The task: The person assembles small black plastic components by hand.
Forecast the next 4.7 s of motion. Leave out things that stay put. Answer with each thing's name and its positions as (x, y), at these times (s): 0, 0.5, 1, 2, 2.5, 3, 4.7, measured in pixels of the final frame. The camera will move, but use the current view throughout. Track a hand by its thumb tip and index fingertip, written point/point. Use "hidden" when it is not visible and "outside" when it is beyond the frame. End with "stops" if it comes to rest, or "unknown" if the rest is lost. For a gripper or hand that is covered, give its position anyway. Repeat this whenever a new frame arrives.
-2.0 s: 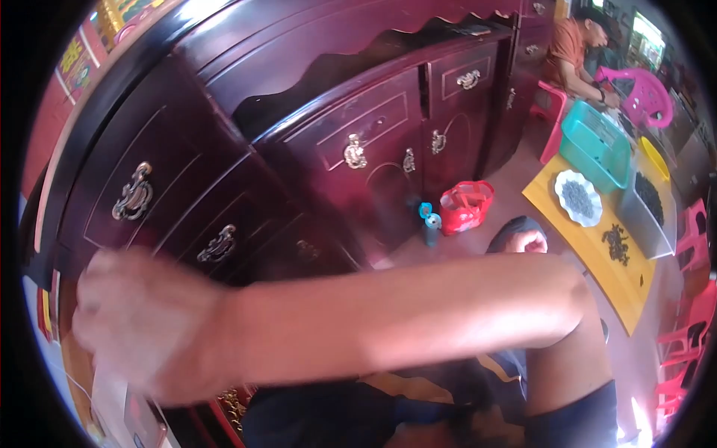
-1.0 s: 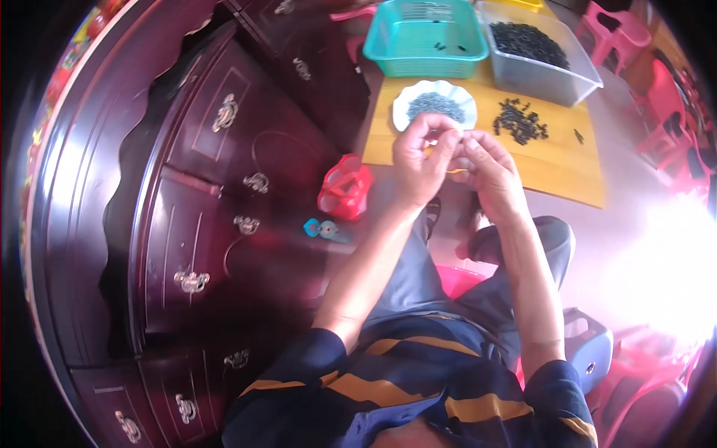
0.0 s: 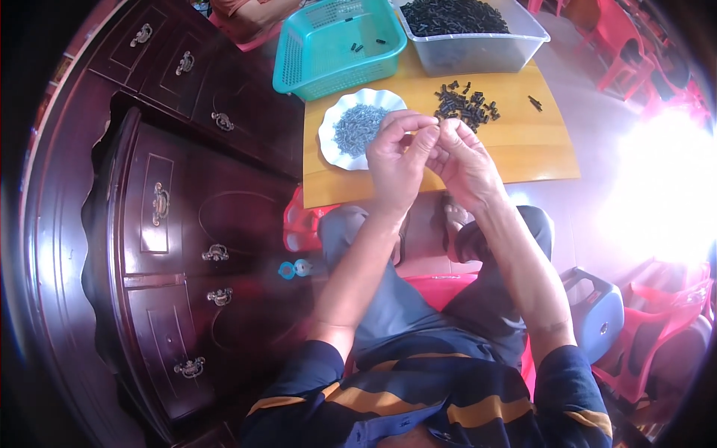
small black plastic component: hidden (436, 110) (443, 101) (525, 80) (513, 84) (501, 89) (448, 112)
left hand: (433, 130)/(430, 123) (424, 97)/(424, 91) (444, 97)/(444, 87) (457, 132)/(460, 128) (459, 137)/(461, 132) (460, 139)/(462, 134) (446, 100)/(450, 100)
right hand: (449, 126)/(439, 129) (446, 105)/(440, 102) (458, 96)/(449, 93) (536, 81)/(525, 74) (525, 82)/(513, 77) (512, 86)/(502, 81) (459, 111)/(458, 111)

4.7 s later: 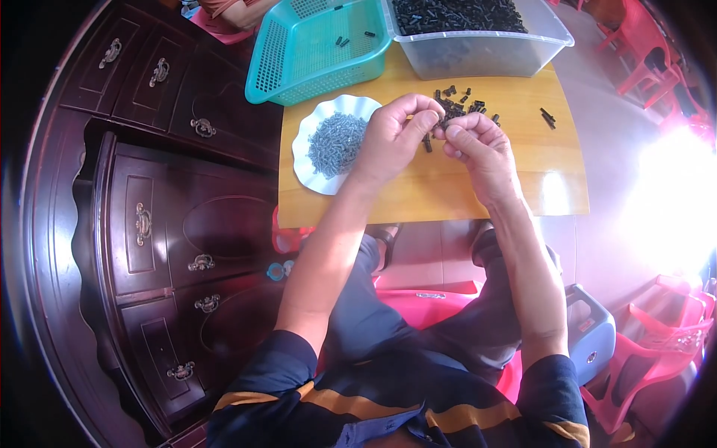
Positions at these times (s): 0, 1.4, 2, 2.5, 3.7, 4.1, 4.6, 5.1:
small black plastic component: (441, 123) (434, 130) (415, 72) (396, 25) (350, 30) stops
left hand: (435, 115)/(441, 115) (437, 139)/(438, 116) (449, 140)/(448, 116) (450, 162)/(442, 162) (373, 149)/(373, 147) (375, 154)/(374, 155) (376, 149)/(376, 151) (369, 149)/(370, 151)
right hand: (450, 129)/(450, 129) (446, 126)/(432, 128) (450, 129)/(440, 132) (380, 30)/(387, 21) (475, 159)/(484, 153) (468, 155)/(478, 150) (618, 237)/(650, 230) (524, 430)/outside

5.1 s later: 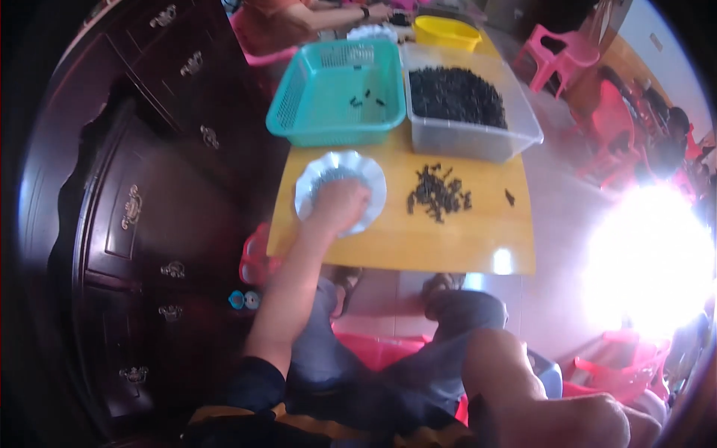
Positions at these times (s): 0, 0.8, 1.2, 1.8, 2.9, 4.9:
left hand: (360, 204)/(361, 205) (362, 206)/(364, 208) (373, 205)/(371, 208) (373, 206)/(368, 208) (395, 188)/(395, 195) (307, 177)/(298, 168)
right hand: (522, 357)/(524, 376) (519, 436)/(506, 444) (447, 286)/(455, 279) (449, 225)/(450, 221) (400, 229)/(406, 230) (512, 187)/(508, 180)

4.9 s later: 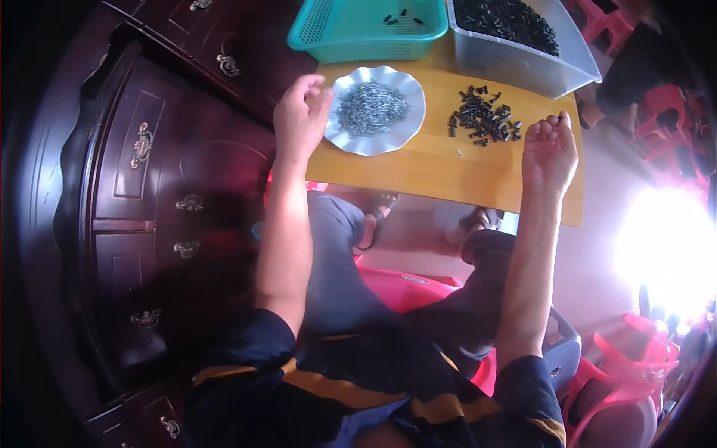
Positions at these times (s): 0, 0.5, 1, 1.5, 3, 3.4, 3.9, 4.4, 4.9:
white scalloped dish of springs: (373, 110) (372, 104) (341, 94) stops
left hand: (332, 91)/(322, 82) (330, 110)/(330, 113) (304, 104)/(305, 111) (355, 142)/(354, 139) (453, 119)/(455, 114) (441, 111)/(441, 105) (444, 111)/(445, 107) (456, 106)/(461, 107) (461, 108)/(468, 106)
right hand: (565, 121)/(561, 112) (541, 114)/(535, 106) (516, 108)/(512, 102) (518, 108)/(511, 102) (490, 131)/(492, 134) (450, 133)/(460, 134) (450, 130)/(459, 132) (471, 111)/(463, 119) (473, 108)/(467, 113)

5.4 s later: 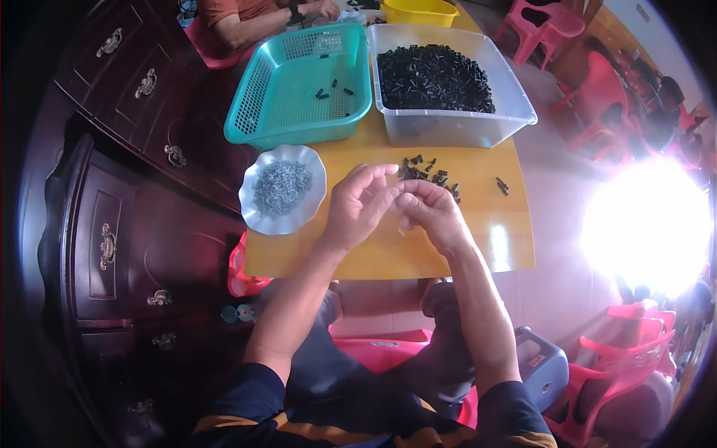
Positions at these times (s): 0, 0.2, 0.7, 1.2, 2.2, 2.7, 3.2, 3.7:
small black plastic component: hidden hidden hidden (421, 188) (436, 181) (444, 177) (446, 172) (433, 179)
left hand: (393, 192)/(393, 175) (407, 202)/(403, 185) (417, 204)/(414, 194) (422, 205)/(420, 199) (431, 206)/(433, 204) (396, 188)/(395, 182) (413, 243)/(419, 236) (393, 203)/(396, 197)
right hand: (403, 194)/(394, 191) (413, 180)/(405, 179) (423, 186)/(413, 181) (431, 188)/(424, 185) (431, 190)/(424, 189) (454, 173)/(446, 167) (454, 170)/(447, 162) (437, 180)/(429, 173)

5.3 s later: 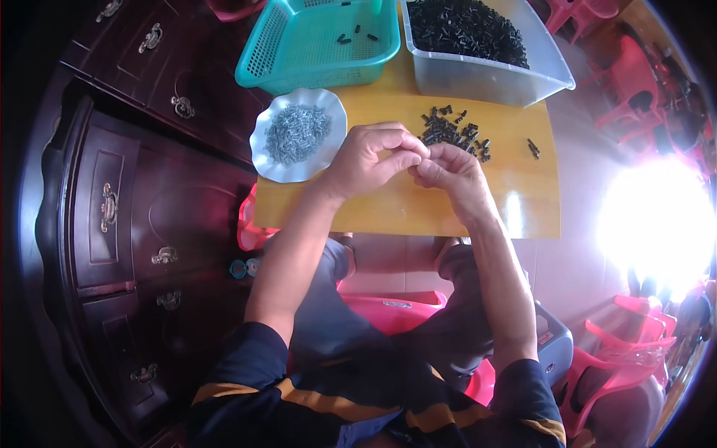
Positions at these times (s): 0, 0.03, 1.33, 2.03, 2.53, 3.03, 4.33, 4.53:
small black plastic component: hidden hidden (425, 159) hidden hidden (426, 146) (372, 31) (363, 16)
left hand: (418, 159)/(424, 152) (418, 159)/(425, 148) (432, 174)/(438, 143) (413, 145)/(410, 145) (423, 146)/(421, 144) (426, 162)/(430, 126) (392, 156)/(395, 150) (392, 180)/(397, 170)
right hand: (418, 165)/(415, 164) (420, 162)/(416, 160) (436, 152)/(415, 153) (417, 158)/(412, 160) (426, 154)/(415, 159) (436, 147)/(419, 151) (408, 94)/(409, 99) (383, 21)/(392, 4)

